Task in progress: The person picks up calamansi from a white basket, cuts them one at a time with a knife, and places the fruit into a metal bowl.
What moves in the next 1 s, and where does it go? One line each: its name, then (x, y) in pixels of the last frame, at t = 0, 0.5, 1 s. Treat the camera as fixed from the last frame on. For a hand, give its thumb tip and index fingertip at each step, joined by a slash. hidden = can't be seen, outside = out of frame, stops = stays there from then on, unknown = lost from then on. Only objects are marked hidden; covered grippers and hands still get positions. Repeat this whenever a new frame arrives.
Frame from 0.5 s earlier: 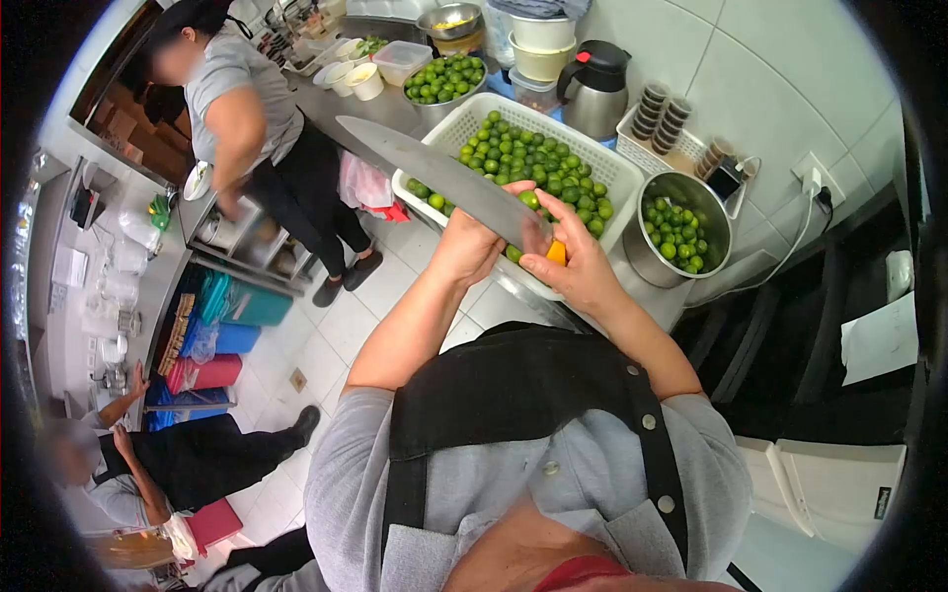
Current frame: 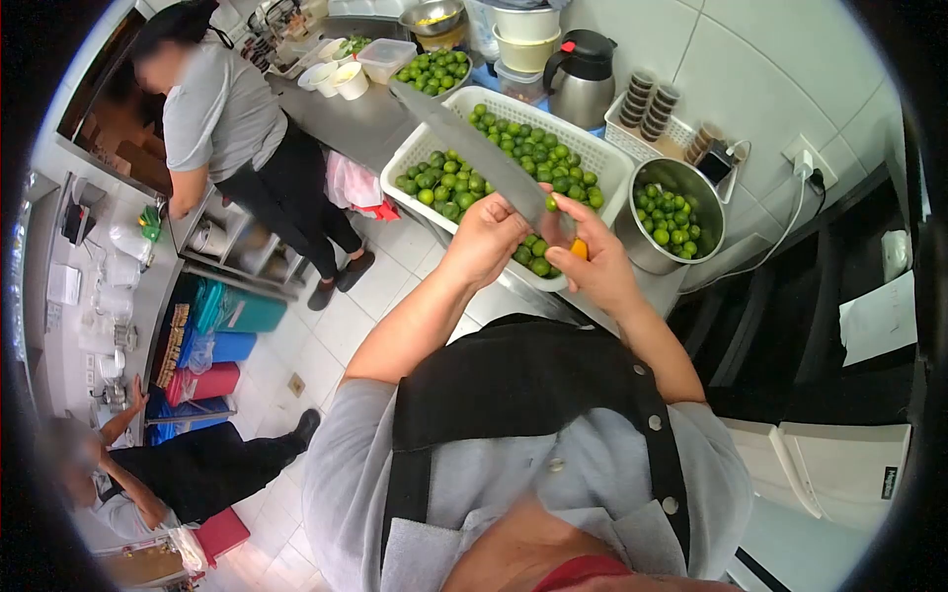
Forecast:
large knife with orange handle: (501, 173) (671, 171) (645, 163)
left hand: (535, 216)/(543, 188) (503, 174)/(500, 156) (526, 157)/(536, 144)
right hand: (549, 258)/(553, 203) (660, 228)/(683, 192) (642, 227)/(646, 196)

